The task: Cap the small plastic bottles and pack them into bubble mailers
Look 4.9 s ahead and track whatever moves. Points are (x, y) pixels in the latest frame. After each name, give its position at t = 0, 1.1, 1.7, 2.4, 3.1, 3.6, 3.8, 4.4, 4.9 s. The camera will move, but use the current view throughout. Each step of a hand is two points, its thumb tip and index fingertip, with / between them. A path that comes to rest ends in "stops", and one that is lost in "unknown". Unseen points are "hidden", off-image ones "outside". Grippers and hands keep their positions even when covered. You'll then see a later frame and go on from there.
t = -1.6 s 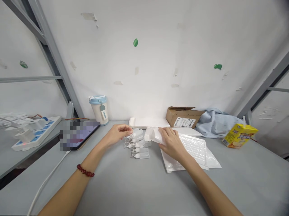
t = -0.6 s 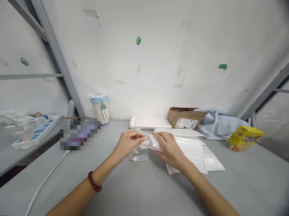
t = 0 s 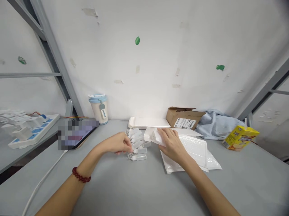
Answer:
narrow white bubble mailer: (175, 149) (174, 150) (175, 154) (173, 155) (172, 155) (173, 155) (174, 155) (173, 156) (176, 153)
small clear plastic bottle: (138, 145) (139, 133) (146, 138) (143, 136) (145, 137) (146, 141) (148, 142) hidden hidden
left hand: (134, 151)/(131, 152) (136, 132)/(134, 136) (142, 137)/(145, 140) (138, 133)/(140, 135) (141, 137)/(141, 140) (142, 141)/(145, 142) (143, 143)/(147, 143) (139, 145)/(149, 145) (135, 158)/(133, 159)
right hand: (163, 142)/(157, 131) (161, 144)/(153, 133) (158, 146)/(151, 136) (156, 147)/(150, 136) (155, 147)/(150, 136) (154, 147)/(149, 136) (153, 148)/(149, 138) (153, 149)/(147, 140) (157, 143)/(155, 133)

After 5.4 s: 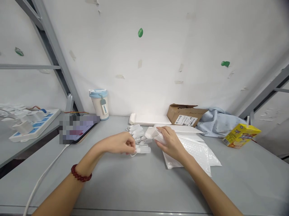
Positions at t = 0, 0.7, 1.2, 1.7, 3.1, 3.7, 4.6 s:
narrow white bubble mailer: (177, 150) (177, 151) (178, 149) (179, 151) (174, 148) (172, 144) (163, 145)
small clear plastic bottle: (143, 149) (149, 139) (153, 139) hidden hidden hidden hidden
left hand: (134, 152)/(133, 156) (145, 136)/(146, 141) (148, 141)/(154, 142) (149, 146)/(159, 139) (146, 146)/(147, 152) (151, 154)/(143, 150) (150, 143)/(144, 143)
right hand: (158, 140)/(155, 129) (156, 144)/(152, 132) (156, 144)/(151, 133) (157, 143)/(152, 132) (162, 147)/(152, 136) (159, 146)/(151, 136) (156, 151)/(147, 136)

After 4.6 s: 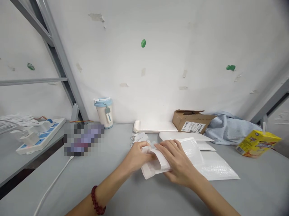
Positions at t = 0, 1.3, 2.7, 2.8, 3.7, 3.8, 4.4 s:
narrow white bubble mailer: (173, 157) (186, 150) (192, 140) (192, 141) (191, 138) stops
left hand: (159, 155)/(152, 155) (155, 155)/(166, 146) (180, 157)/(179, 158) (179, 158)/(178, 160) (152, 130)/(152, 131) (152, 130)/(152, 131) (152, 127)/(151, 129)
right hand: (165, 164)/(154, 147) (172, 149)/(162, 146) (182, 136)/(184, 140) (181, 136)/(183, 141) (180, 138)/(181, 141) (180, 138)/(181, 141) (176, 138)/(177, 132)

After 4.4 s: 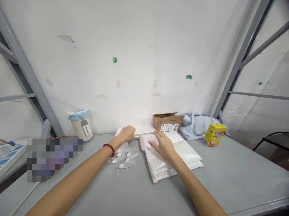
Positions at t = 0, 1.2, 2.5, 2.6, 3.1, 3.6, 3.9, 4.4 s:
narrow white bubble mailer: (137, 130) (136, 145) (147, 154) (149, 152) (151, 151) (156, 149) stops
left hand: (132, 133)/(132, 135) (127, 153)/(129, 154) unknown
right hand: (151, 140)/(152, 135) (147, 146)/(142, 147) (139, 166)/(132, 145) (139, 164)/(133, 146) (143, 155)/(138, 141) (145, 151)/(142, 141) stops

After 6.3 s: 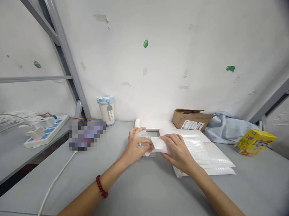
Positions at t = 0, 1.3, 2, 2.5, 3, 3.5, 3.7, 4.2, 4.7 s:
narrow white bubble mailer: (177, 149) (182, 145) (182, 146) (181, 146) (180, 146) (179, 147) (179, 148) (179, 144) (178, 147)
small clear plastic bottle: hidden (141, 134) (141, 134) (142, 133) (147, 136) (149, 138) (150, 140) hidden hidden
left hand: (152, 146)/(154, 146) (133, 135)/(132, 134) (132, 129)/(133, 131) (135, 127)/(136, 129) (141, 132)/(143, 135) (145, 136)/(147, 139) (145, 136)/(148, 139) (144, 137)/(147, 140) (150, 143)/(154, 146)
right hand: (166, 150)/(160, 139) (168, 142)/(167, 134) (169, 144)/(165, 135) (168, 144)/(165, 135) (167, 144)/(164, 136) (166, 145)/(163, 136) (166, 146)/(162, 138) (168, 143)/(164, 135) (166, 146)/(161, 139)

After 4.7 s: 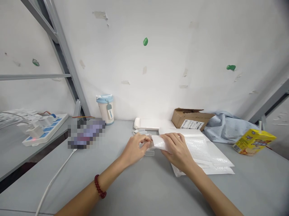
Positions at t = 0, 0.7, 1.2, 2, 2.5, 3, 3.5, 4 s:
narrow white bubble mailer: (177, 146) (179, 143) (181, 142) (179, 143) (178, 145) (177, 147) (174, 146) (170, 146)
small clear plastic bottle: hidden hidden (144, 140) (147, 136) (151, 139) hidden hidden hidden
left hand: (149, 142)/(153, 145) (141, 136)/(146, 138) (138, 143)/(139, 146) (141, 133)/(143, 136) (146, 137)/(148, 141) (146, 136)/(148, 134) (154, 150)/(148, 152) (152, 144)/(144, 149)
right hand: (165, 145)/(160, 138) (168, 142)/(165, 134) (168, 140)/(168, 132) (168, 141)/(166, 134) (166, 144)/(162, 136) (164, 145)/(161, 137) (160, 154)/(155, 144) (165, 148)/(154, 139)

